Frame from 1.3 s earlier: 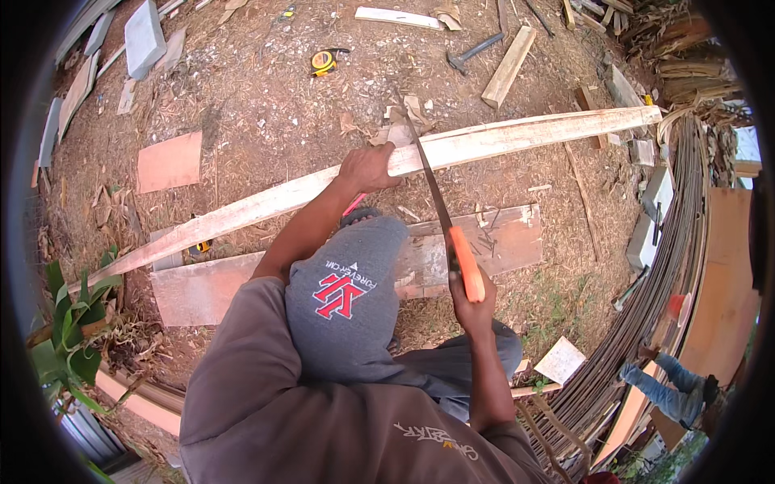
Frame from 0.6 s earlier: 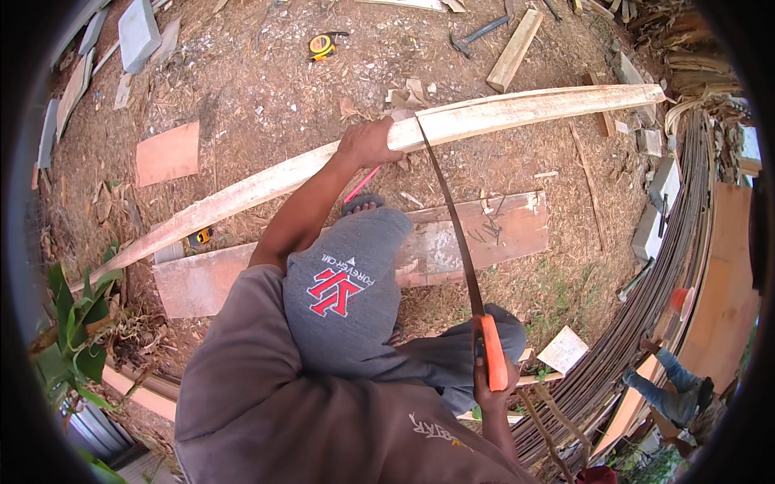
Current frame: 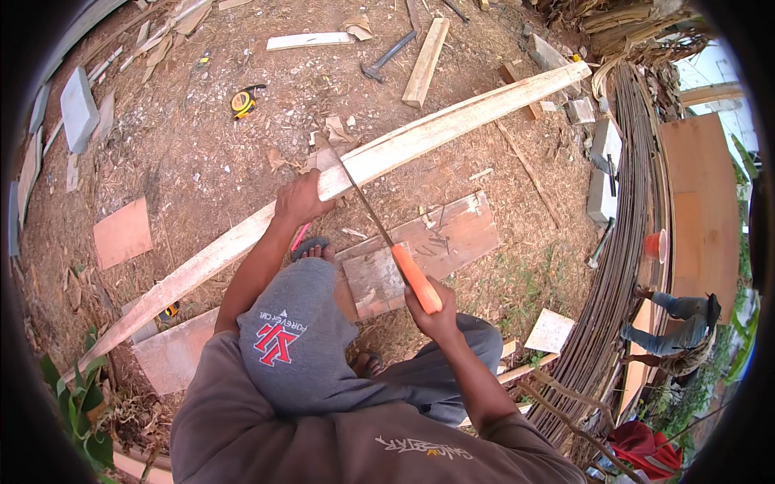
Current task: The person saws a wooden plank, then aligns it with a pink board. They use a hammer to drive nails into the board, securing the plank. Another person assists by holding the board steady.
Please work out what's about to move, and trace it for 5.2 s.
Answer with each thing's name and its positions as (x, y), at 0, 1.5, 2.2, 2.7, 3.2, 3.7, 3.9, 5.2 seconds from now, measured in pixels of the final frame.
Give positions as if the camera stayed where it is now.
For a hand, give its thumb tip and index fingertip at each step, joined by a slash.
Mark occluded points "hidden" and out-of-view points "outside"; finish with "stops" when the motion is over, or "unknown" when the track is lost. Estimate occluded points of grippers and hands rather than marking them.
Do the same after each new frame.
hand saw with orange handle: (385, 236) (399, 269) (351, 177) (368, 202) (381, 216) (350, 179) (347, 169) (354, 206)
long wooden plank: (218, 254) (184, 268) (197, 290) (210, 273) (195, 248) (205, 207) (203, 185) (207, 198)
long pink plywood board: (472, 111) (455, 110) (460, 110) (462, 116) (444, 122) (434, 122) stops
left hand: (332, 202)/(313, 181) (333, 196)/(314, 172) (330, 195)/(311, 171) (332, 194)/(313, 170) (310, 163)/(294, 138) (307, 165)/(299, 158) (304, 154)/(301, 162) (309, 189)/(307, 194)
right hand: (406, 295)/(411, 289) (431, 338)/(434, 326) (373, 226)/(379, 226) (392, 258)/(399, 262) (407, 272)/(414, 273) (374, 240)/(380, 239) (375, 239)/(381, 238) (368, 271)/(377, 270)

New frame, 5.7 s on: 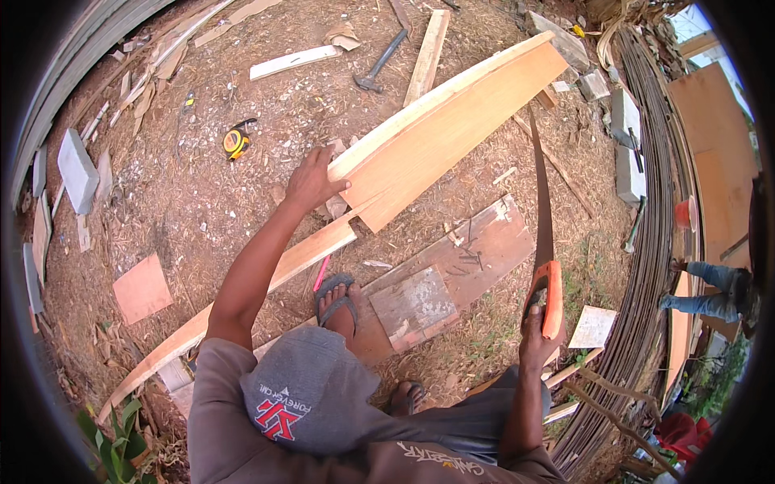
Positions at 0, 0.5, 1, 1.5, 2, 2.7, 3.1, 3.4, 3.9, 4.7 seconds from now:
hand saw with orange handle: (544, 236) (542, 278) (529, 279) (529, 279) (529, 279) (529, 279) (518, 278) (515, 281) (526, 295) (441, 291)
long wooden plank: (208, 319) (208, 319) (208, 319) (281, 320) (256, 296) (240, 286) (227, 297) (228, 333) (274, 281) (193, 289)
long pink plywood board: (454, 127) (467, 133) (471, 128) (465, 123) (464, 136) (467, 143) (465, 151) stops
left hand: (346, 185)/(328, 145) (372, 197)/(364, 178) (405, 225)/(407, 224) (413, 242)/(418, 261) (347, 229)/(353, 252) (324, 228)/(322, 207) (332, 260)/(315, 227) (426, 233)/(410, 204) (363, 239)/(353, 217) (319, 225)/(288, 202)
right hand: (535, 307)/(539, 303) (501, 327)/(512, 325) (452, 308)/(463, 292) (432, 219)/(404, 215) (455, 233)/(449, 231) (451, 271)/(468, 258) (460, 319)/(475, 312) (466, 322)/(476, 315) (497, 383)/(509, 379) (463, 365)/(476, 356)

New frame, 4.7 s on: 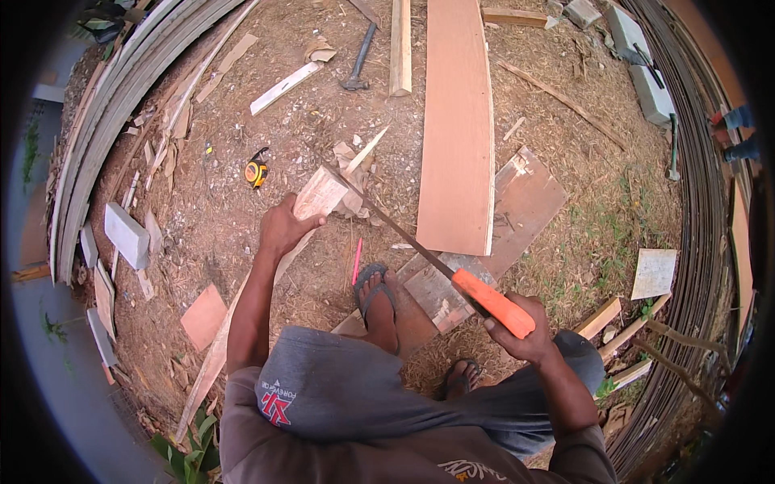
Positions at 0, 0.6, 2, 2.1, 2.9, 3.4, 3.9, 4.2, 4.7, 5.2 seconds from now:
hand saw with orange handle: (430, 257) (397, 254) (583, 198) (585, 200) (578, 199) stops
long wooden plank: (240, 302) (233, 329) (256, 318) (256, 317) (264, 326) (303, 309) stops
long pink plywood board: (458, 121) (458, 121) (458, 121) (458, 121) (454, 102) (507, 79) (611, 115) (609, 113) (633, 121) (532, 117)
left hand: (330, 223)/(304, 210) (325, 240)/(310, 227) (336, 254)/(313, 230) (337, 252)/(314, 228) (334, 248)/(326, 233) (295, 244)/(287, 207) (334, 381)/(315, 307) (410, 385)/(395, 302) (438, 355)/(438, 297) (258, 286)/(251, 257)
right hand: (483, 333)/(497, 322) (446, 324)/(461, 315) (570, 256)/(578, 245) (567, 261)/(576, 246) (474, 221)/(480, 222) (568, 197)/(520, 185) (636, 204)/(608, 171) (631, 207)/(604, 173) (634, 214)/(617, 186) (555, 215)/(504, 190)

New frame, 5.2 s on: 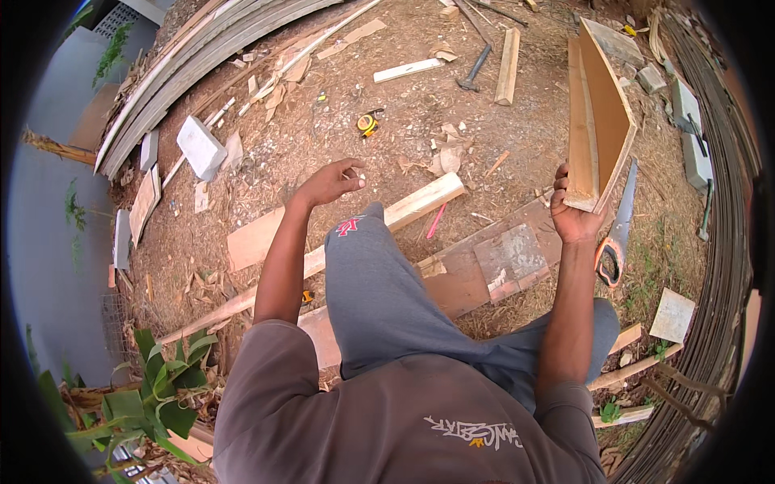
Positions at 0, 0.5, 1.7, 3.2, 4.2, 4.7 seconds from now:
long wooden plank: (312, 261) (296, 272) (339, 233) (373, 180) (363, 184) (363, 184)
long pink plywood board: (599, 121) (518, 134) (500, 130) (478, 168) (469, 176) (454, 176)
left hand: (365, 190)/(363, 170) (323, 280)/(314, 257) (307, 266)/(292, 237) (402, 169)/(397, 155) (378, 226)/(372, 228) (342, 252)/(335, 267)
right hand: (609, 182)/(578, 159) (544, 207)/(537, 212) (466, 184)/(448, 175) (428, 257)/(434, 265) (452, 204)/(458, 214) (469, 191)/(473, 196)

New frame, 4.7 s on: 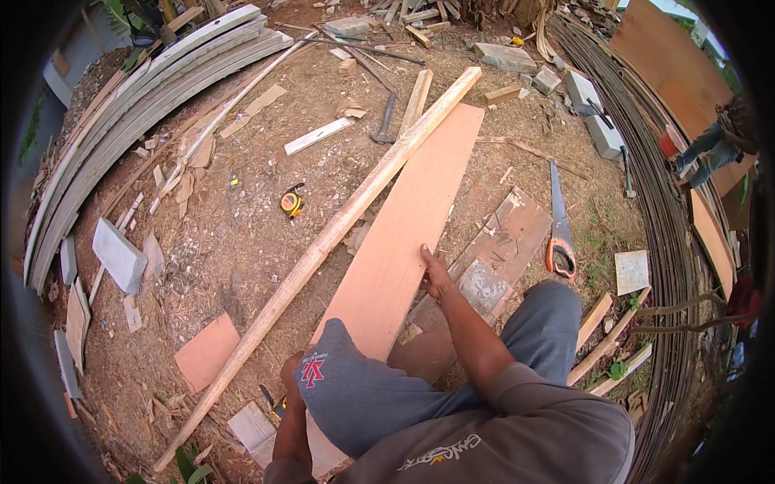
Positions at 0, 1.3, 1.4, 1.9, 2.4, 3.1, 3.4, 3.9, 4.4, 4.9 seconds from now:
long wooden plank: (325, 242) (345, 248) (338, 255) (319, 281) (243, 370) (244, 364) (237, 374) stops
long pink plywood board: (397, 236) (433, 250) (430, 244) (404, 243) (391, 229) (388, 232) (380, 235) (423, 194) stops
small metal nail: hidden hidden hidden hidden hidden hidden hidden hidden (487, 227) (520, 222)
left hand: (312, 348)/(307, 365) (300, 318)/(291, 292) (288, 331)/(281, 304) (262, 321)/(274, 323) (243, 315)/(266, 321) (266, 323)/(270, 326) (266, 324)/(270, 323) (255, 324)/(252, 319) (307, 260)/(306, 247) (523, 232)/(501, 226)
right hand: (419, 247)/(420, 249) (442, 279)/(443, 272) (441, 277)/(442, 269) (423, 269)/(420, 262) (403, 250)/(403, 246) (396, 247)/(398, 252) (439, 246)/(442, 255) (513, 242)/(510, 240) (496, 228)/(496, 229) (553, 233)/(545, 220)

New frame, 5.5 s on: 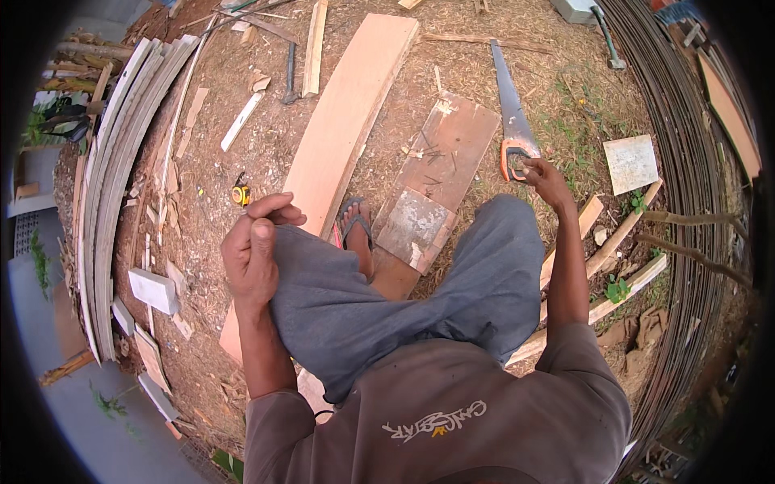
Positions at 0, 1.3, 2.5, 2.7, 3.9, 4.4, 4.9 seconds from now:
long pink plywood board: (337, 139) (337, 139) (337, 139) (337, 139) (357, 103) (365, 104) (366, 99)
claw hammer with dark handle: (291, 74) (291, 74) outside outside (474, 7) stops
left hand: (273, 223)/(289, 205) (330, 114)/(324, 110) (349, 138)/(340, 126) (349, 140)/(340, 128) (324, 132)/(327, 143) (316, 135)/(319, 149) (314, 116)/(319, 133)
right hand: (526, 172)/(527, 164) (354, 103)/(355, 93) outside outside (404, 30)/(405, 32) (392, 29)/(390, 29) (388, 29)/(386, 30)

